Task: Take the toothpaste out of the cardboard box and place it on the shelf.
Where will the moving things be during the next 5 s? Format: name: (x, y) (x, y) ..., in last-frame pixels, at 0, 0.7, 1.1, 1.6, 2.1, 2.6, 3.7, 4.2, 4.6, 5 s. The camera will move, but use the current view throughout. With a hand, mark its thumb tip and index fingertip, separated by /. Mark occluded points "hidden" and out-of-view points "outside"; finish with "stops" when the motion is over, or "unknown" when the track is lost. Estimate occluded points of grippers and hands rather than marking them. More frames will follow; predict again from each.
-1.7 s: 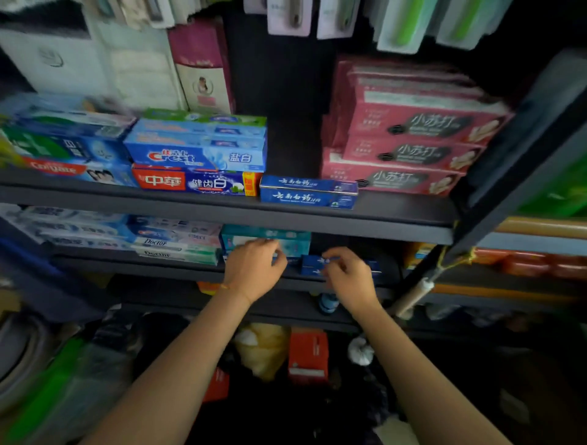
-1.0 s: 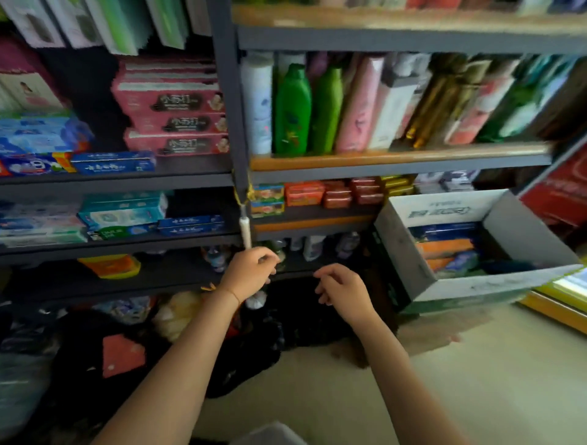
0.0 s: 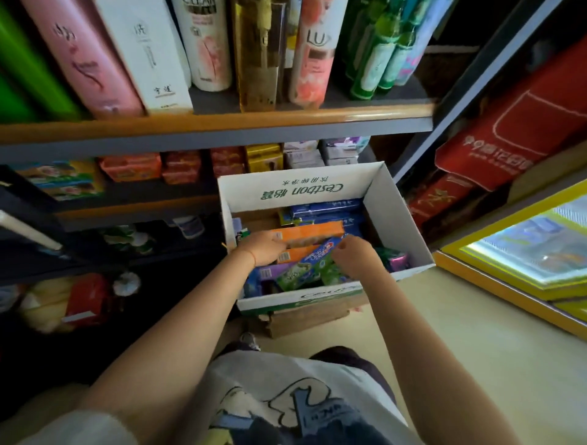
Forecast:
orange toothpaste box: (309, 233) (299, 230) (300, 201) (275, 214) (266, 226) (271, 231) (184, 275) outside outside outside
orange toothpaste box: (295, 254) (295, 254) (295, 254) (295, 254) (295, 254) (308, 255) (203, 248) outside outside outside
blue and green Crest toothpaste box: (309, 264) (314, 263) (314, 263) (302, 269) (308, 223) (320, 224) (320, 224) (320, 224) hidden hidden
left hand: (286, 241)/(282, 254) (274, 240)/(283, 241) (310, 197)/(303, 193) (284, 213)/(277, 208) (276, 220)/(270, 218) (278, 226)/(271, 225) (139, 267)/(186, 242) outside outside outside
right hand: (338, 250)/(344, 257) (312, 228)/(323, 229) (336, 205)/(325, 213) (323, 258)/(306, 241) (330, 224)/(329, 205) (336, 245)/(328, 238) (235, 267)/(230, 272) outside outside outside

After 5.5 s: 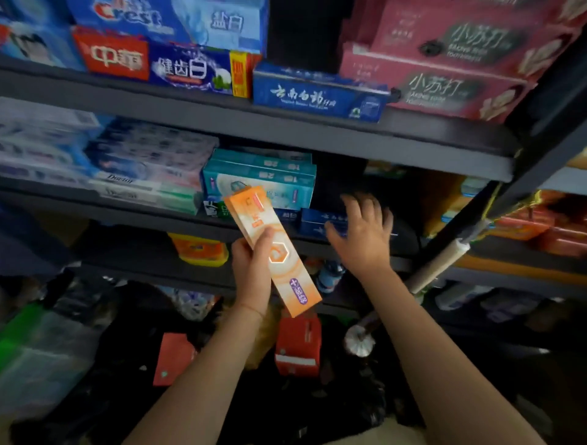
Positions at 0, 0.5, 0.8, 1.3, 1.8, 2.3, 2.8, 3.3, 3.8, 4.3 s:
orange toothpaste box: (274, 250) (265, 240) (261, 243) (254, 246) (236, 246) (276, 244) (363, 218) (378, 207) (369, 215) (347, 220)
orange toothpaste box: (248, 229) hidden hidden hidden hidden (268, 254) (351, 222) (364, 204) (361, 213) (348, 216)
dark blue Yunnan Baiyao toothpaste boxes: (341, 225) (342, 231) (335, 237) (311, 239) (280, 235) (248, 247) (252, 246) (247, 232) stops
left hand: (269, 231)/(263, 236) (257, 234)/(255, 232) (251, 238)/(256, 226) (242, 238)/(251, 234) (222, 240)/(229, 232) (269, 240)/(265, 234) (314, 228)/(311, 217) (299, 227)/(297, 213) (303, 227)/(300, 218) (307, 225)/(303, 205)
right hand: (328, 225)/(345, 204) (329, 233)/(340, 203) (329, 237)/(337, 220) (309, 235)/(311, 217) (288, 234)/(324, 218) (299, 227)/(294, 231) (338, 244)/(361, 199) (358, 233)/(375, 177) (353, 240)/(364, 188) (323, 228)/(338, 188)

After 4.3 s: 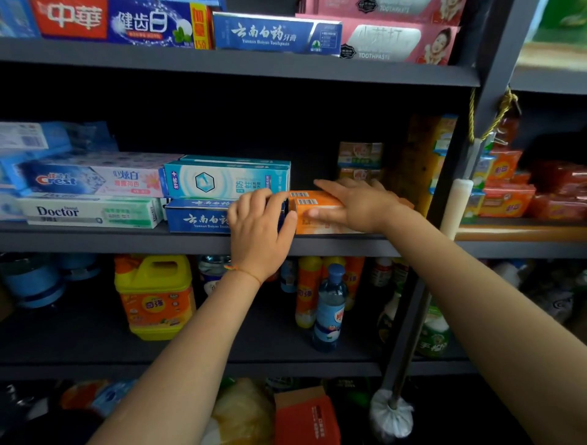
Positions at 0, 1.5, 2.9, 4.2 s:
orange toothpaste box: (335, 217) (372, 193) stops
orange toothpaste box: (335, 197) outside stops
dark blue Yunnan Baiyao toothpaste boxes: (223, 217) outside stops
left hand: (290, 210)/(282, 198) outside outside outside
right hand: (310, 211)/(317, 180) outside outside outside

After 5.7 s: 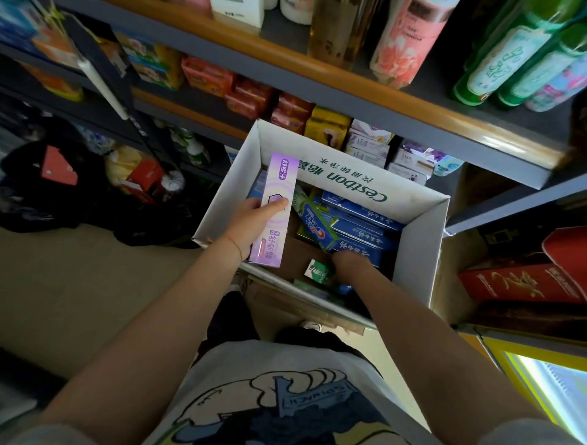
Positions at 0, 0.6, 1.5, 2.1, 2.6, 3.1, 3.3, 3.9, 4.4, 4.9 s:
purple toothpaste box: (274, 210) (273, 210) (266, 187) outside outside outside outside outside outside outside
green and blue Darlie toothpaste box: (328, 277) (318, 270) (305, 194) outside outside outside outside outside outside outside
left hand: (291, 202)/(281, 211) (285, 202)/(279, 208) (271, 171)/(274, 170) outside outside outside outside outside outside outside
right hand: (334, 280)/(335, 265) (324, 279)/(323, 263) (303, 173)/(300, 178) outside outside outside outside outside outside outside

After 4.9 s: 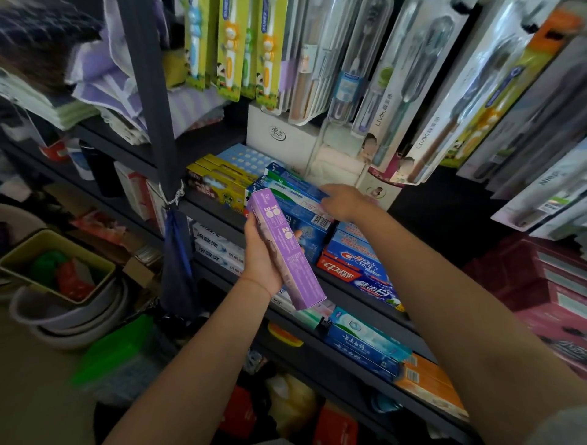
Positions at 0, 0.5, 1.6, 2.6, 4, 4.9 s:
purple toothpaste box: (286, 249) (296, 255) outside (437, 398) (469, 411) (469, 411)
green and blue Darlie toothpaste box: (295, 183) (304, 191) stops
left hand: (255, 210)/(282, 210) (270, 226)/(294, 223) outside (412, 392)/(414, 392) outside outside
right hand: (325, 202)/(321, 190) (289, 248)/(297, 237) outside (444, 405)/(450, 388) outside outside

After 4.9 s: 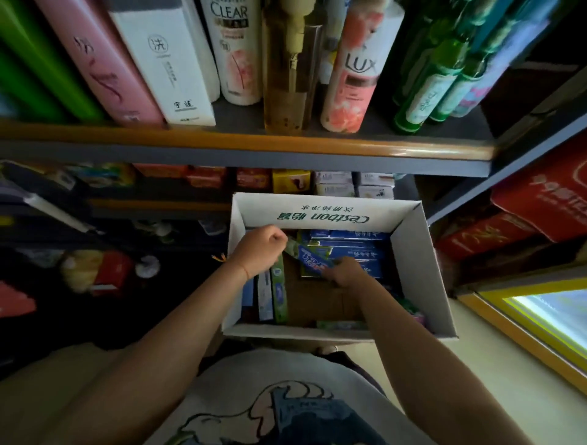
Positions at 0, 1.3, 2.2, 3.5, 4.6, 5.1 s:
blue and green Crest toothpaste box: (310, 258) (264, 271) (294, 246) outside outside outside
blue and green Crest toothpaste box: (279, 289) (282, 273) (340, 240) outside outside outside
left hand: (283, 235)/(288, 241) (267, 262)/(262, 274) (290, 232)/(299, 237) outside outside outside
right hand: (319, 269)/(332, 269) (279, 286)/(285, 291) (343, 240)/(326, 251) outside outside outside

